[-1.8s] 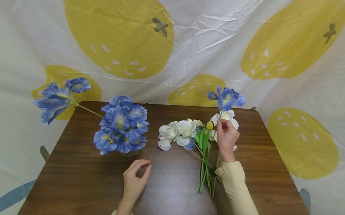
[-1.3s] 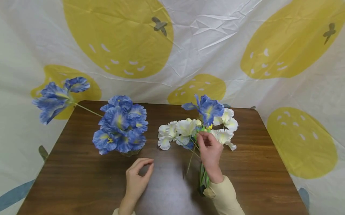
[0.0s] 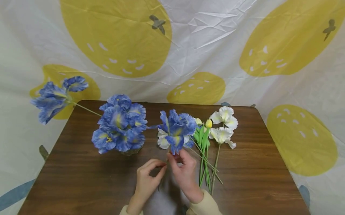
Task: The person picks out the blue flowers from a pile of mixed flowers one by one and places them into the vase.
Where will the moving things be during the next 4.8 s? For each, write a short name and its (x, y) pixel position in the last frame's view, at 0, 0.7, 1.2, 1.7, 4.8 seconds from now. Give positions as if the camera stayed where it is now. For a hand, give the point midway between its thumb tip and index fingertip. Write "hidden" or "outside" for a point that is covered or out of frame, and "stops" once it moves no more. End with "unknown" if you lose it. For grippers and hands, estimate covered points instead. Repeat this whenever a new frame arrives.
blue iris flower: (175, 133) (105, 109) (98, 88) (96, 84) hidden
left hand: (164, 161) (116, 136) (118, 120) (116, 117) unknown
right hand: (167, 150) (172, 150) (174, 150) (175, 150) (180, 151)

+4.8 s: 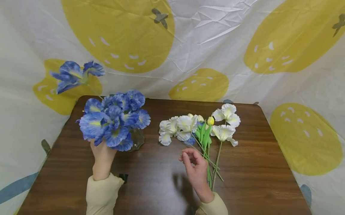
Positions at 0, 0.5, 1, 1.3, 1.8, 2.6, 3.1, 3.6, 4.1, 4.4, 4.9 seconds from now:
blue iris flower: (190, 140) (190, 140) (190, 140) (190, 140) (190, 140) (190, 140) (192, 120) (202, 116) (202, 117) (189, 122) (174, 132)
right hand: (181, 149) (196, 142) (194, 140) (198, 141) (199, 142) (200, 144) (199, 136) (204, 129) (199, 131) (187, 136) (178, 143)

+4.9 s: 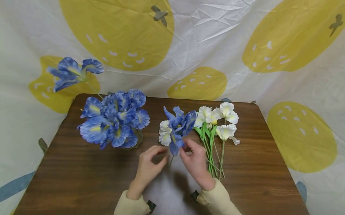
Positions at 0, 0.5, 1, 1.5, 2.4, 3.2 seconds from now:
blue iris flower: (178, 129) (174, 132) (160, 120) (113, 88) (111, 93) hidden
left hand: (166, 149) (166, 153) (157, 143) (128, 115) (117, 120) unknown

